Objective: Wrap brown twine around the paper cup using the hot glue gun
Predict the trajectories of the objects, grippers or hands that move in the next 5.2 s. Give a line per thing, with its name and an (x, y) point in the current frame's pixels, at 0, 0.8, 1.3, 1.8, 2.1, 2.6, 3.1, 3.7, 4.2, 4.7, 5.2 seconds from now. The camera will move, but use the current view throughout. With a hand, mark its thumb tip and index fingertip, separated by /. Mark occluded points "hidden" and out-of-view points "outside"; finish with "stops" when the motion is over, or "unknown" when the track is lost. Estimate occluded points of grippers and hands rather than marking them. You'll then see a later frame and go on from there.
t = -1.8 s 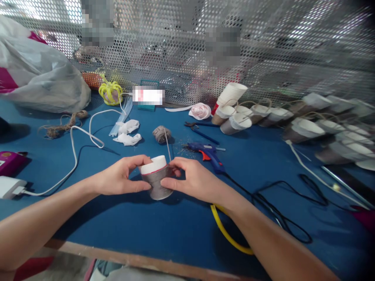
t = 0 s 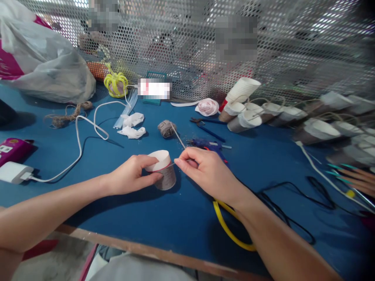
twine-wrapped paper cup: (162, 171) (163, 169) (166, 161) (159, 155) (163, 160) (164, 162) (162, 159) (160, 159) (160, 159) (163, 161) (163, 161)
blue hot glue gun: (213, 148) (213, 148) (213, 148) (213, 148) (216, 149) (236, 136) (211, 175) (204, 177) (202, 179) (209, 172) (210, 170)
left hand: (160, 174)/(159, 175) (160, 170)/(161, 174) (157, 171)/(159, 170) (153, 161)/(155, 161) (156, 168)/(159, 170) (157, 169)/(161, 169) (157, 165)/(156, 168) (157, 165)/(160, 166) (157, 166)/(160, 166) (156, 166)/(165, 158) (156, 166)/(165, 159)
right hand: (177, 159)/(183, 169) (201, 136)/(196, 127) (181, 153)/(171, 154) (188, 163)/(179, 161) (219, 153)/(223, 154) (219, 148)/(221, 152) (200, 184)/(197, 182) (193, 181)/(193, 181) (193, 183)/(193, 182) (199, 178)/(193, 178) (197, 176)/(197, 178)

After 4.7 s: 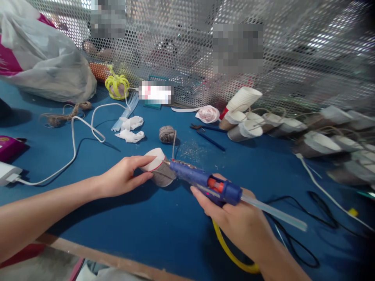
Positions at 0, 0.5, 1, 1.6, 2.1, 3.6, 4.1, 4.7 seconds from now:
blue hot glue gun: (209, 185) (212, 182) (213, 185) (212, 186) (205, 192) (218, 178) (230, 151) (226, 158)
right hand: (197, 190)/(191, 188) (195, 187)/(196, 189) (197, 184)/(193, 184) (194, 188)/(198, 198) (194, 192)/(190, 194) (193, 184)/(202, 203) (218, 153)/(218, 159) (201, 161)/(199, 173)

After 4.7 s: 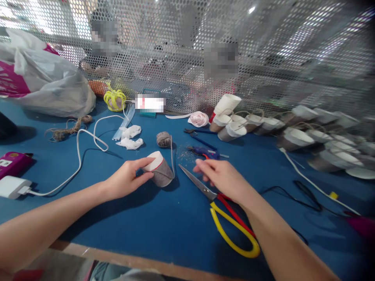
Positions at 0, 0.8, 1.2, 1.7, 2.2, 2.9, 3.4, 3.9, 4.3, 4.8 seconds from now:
twine-wrapped paper cup: (159, 169) (164, 180) (166, 182) (169, 185) (170, 187) (171, 187) (167, 178) (164, 173) (169, 164) (167, 168)
left hand: (152, 173)/(158, 163) (157, 182)/(165, 171) (158, 184)/(165, 173) (158, 188)/(166, 176) (158, 189)/(167, 177) (159, 190)/(168, 176) (156, 181)/(158, 179) (160, 189)/(161, 168) (148, 160)/(145, 159) (142, 149)/(137, 166)
right hand: (195, 160)/(195, 173) (198, 145)/(197, 152) (197, 148)/(198, 155) (188, 153)/(190, 160) (182, 157)/(184, 162) (180, 159)/(181, 165) (175, 168)/(164, 166) (165, 175)/(164, 167) (178, 160)/(168, 164) (171, 169)/(168, 163)

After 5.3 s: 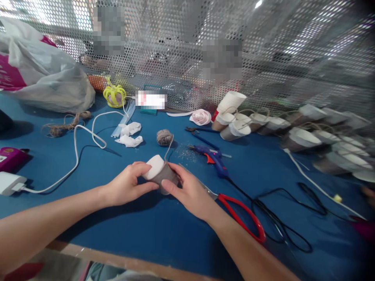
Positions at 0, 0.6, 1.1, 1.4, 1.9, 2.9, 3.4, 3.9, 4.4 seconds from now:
twine-wrapped paper cup: (161, 174) (164, 187) (165, 189) (164, 190) (164, 190) (172, 179) (176, 184) (182, 199) (183, 197)
ball of brown twine: (165, 138) (165, 138) (165, 138) (165, 138) (165, 138) (165, 138) (165, 138) (167, 129) (169, 119)
left hand: (158, 184)/(156, 181) (161, 194)/(162, 191) (162, 196)/(163, 191) (163, 196)/(163, 192) (164, 190)/(161, 191) (173, 183)/(169, 183) (171, 185)/(166, 187) (177, 199)/(173, 200) (181, 197)/(171, 199)
right hand: (163, 179)/(162, 163) (178, 163)/(178, 168) (176, 164)/(175, 169) (172, 167)/(173, 175) (172, 167)/(172, 173) (180, 164)/(179, 167) (178, 161)/(177, 163) (156, 132)/(156, 132) (169, 113)/(165, 112)

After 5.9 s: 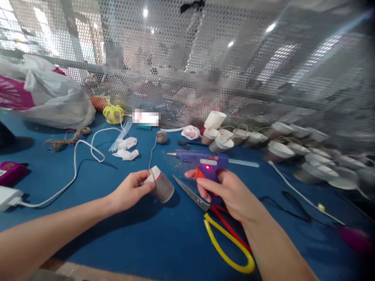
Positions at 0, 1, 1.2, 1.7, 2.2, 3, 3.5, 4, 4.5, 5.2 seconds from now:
blue hot glue gun: (205, 165) (193, 195) (193, 194) (194, 195) (198, 187) (198, 188) (197, 191) (193, 194) (197, 181) (198, 183)
left hand: (158, 184)/(156, 188) (152, 185)/(152, 189) (152, 184)/(155, 187) (152, 185)/(156, 186) (152, 187)/(156, 184) (152, 187)/(157, 180) (152, 186)/(157, 180) (152, 187)/(157, 179) (151, 187)/(157, 176) (150, 187)/(156, 176)
right hand: (196, 177)/(190, 176) (186, 196)/(181, 199) (187, 197)/(182, 200) (187, 198)/(184, 202) (186, 195)/(195, 210) (186, 196)/(202, 218) (187, 202)/(197, 220) (185, 205)/(187, 212) (186, 189)/(206, 213) (186, 192)/(199, 210)

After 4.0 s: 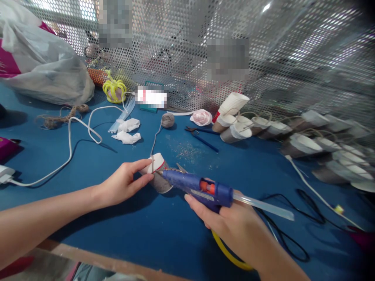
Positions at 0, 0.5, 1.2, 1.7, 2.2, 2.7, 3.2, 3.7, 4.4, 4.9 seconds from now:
twine-wrapped paper cup: (158, 173) (159, 173) (160, 173) (160, 173) (160, 174) (159, 173) (159, 173) (160, 173) (161, 177) (162, 179)
blue hot glue gun: (201, 188) (208, 173) (210, 176) (211, 179) (209, 175) (206, 183) (201, 187) (205, 170) (206, 155) (212, 160)
left hand: (153, 175)/(159, 166) (152, 175)/(160, 163) (152, 175)/(159, 163) (152, 175)/(159, 164) (152, 176)/(159, 165) (152, 175)/(159, 164) (152, 175)/(158, 165) (152, 176)/(159, 166) (153, 183)/(161, 175) (154, 185)/(161, 176)
right hand: (191, 200)/(191, 205) (194, 181)/(215, 209) (193, 185)/(207, 205) (192, 187)/(204, 205) (193, 185)/(208, 204) (190, 191)/(197, 207) (188, 197)/(192, 208) (192, 178)/(209, 202) (202, 156)/(208, 165) (156, 147)/(154, 152)

